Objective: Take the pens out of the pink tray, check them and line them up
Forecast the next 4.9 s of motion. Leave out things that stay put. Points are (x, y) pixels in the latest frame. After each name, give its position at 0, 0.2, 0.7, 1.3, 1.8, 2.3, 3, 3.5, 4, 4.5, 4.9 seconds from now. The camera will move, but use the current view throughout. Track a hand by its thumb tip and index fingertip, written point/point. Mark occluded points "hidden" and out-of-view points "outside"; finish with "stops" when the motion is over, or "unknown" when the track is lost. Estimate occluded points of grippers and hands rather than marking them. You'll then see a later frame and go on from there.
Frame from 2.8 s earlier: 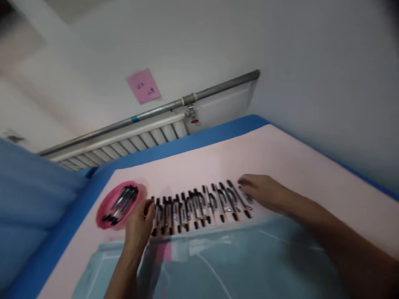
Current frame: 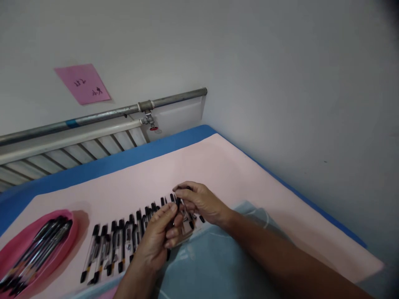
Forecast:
black and clear gel pen: (173, 218) (173, 219) (173, 219) (175, 219) (199, 208) (208, 198) (204, 198) stops
left hand: (178, 204)/(176, 212) (178, 205)/(176, 212) (179, 205)/(176, 211) (181, 208)/(180, 212) (203, 187)/(201, 190) (205, 182)/(202, 183) (170, 213)/(168, 212) (166, 217)/(165, 215) (162, 216)/(162, 214) (87, 234)/(88, 231) (24, 250)/(22, 251)
right hand: (178, 192)/(176, 191) (177, 193)/(179, 193) (178, 191)/(177, 193) (183, 192)/(182, 192) (220, 157)/(220, 159) (218, 159)/(214, 161) (200, 181)/(199, 182) (205, 189)/(204, 193) (202, 187)/(202, 186) (203, 187)/(201, 189) (200, 184)/(199, 185)

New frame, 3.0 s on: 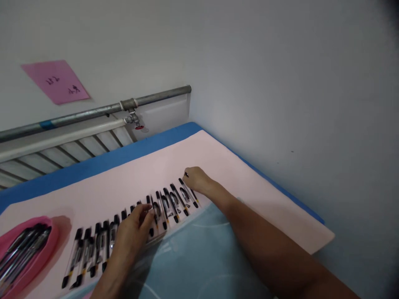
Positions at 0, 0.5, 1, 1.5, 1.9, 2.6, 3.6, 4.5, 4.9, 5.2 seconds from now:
black and clear gel pen: hidden hidden hidden hidden hidden (72, 205) (158, 210) (157, 216) stops
left hand: (153, 209)/(152, 208) (150, 213)/(150, 211) (146, 212)/(146, 211) (66, 237)/(68, 234) outside (73, 214)/(75, 211) (163, 201)/(165, 206) (162, 202)/(163, 207) (162, 203)/(165, 206) (161, 202)/(161, 208)
right hand: (185, 177)/(185, 177) (189, 184)/(189, 188) (185, 182)/(186, 181) (186, 181)/(185, 184) (184, 179)/(183, 181) (178, 176)/(175, 177) (162, 187)/(165, 189) (164, 182)/(163, 185) (178, 166)/(180, 168) (162, 190)/(163, 192)

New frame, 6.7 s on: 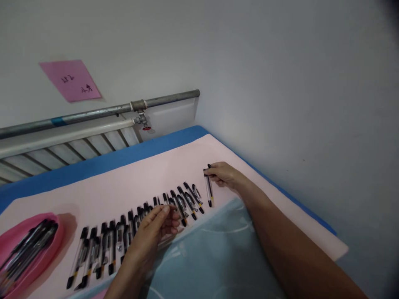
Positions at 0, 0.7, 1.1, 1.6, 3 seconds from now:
black and clear gel pen: (210, 185) (203, 194) stops
left hand: (170, 206)/(176, 208) (173, 209)/(178, 212) (175, 210)/(179, 213) (178, 213)/(180, 216) (178, 215)/(180, 217)
right hand: (203, 172)/(209, 172) (191, 179)/(194, 181) (198, 180)/(200, 183) (209, 191)/(210, 193) (202, 185)/(205, 188)

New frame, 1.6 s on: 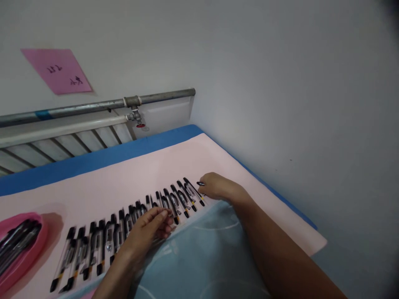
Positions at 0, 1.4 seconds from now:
right hand: (202, 189)/(203, 191) (196, 183)/(198, 186)

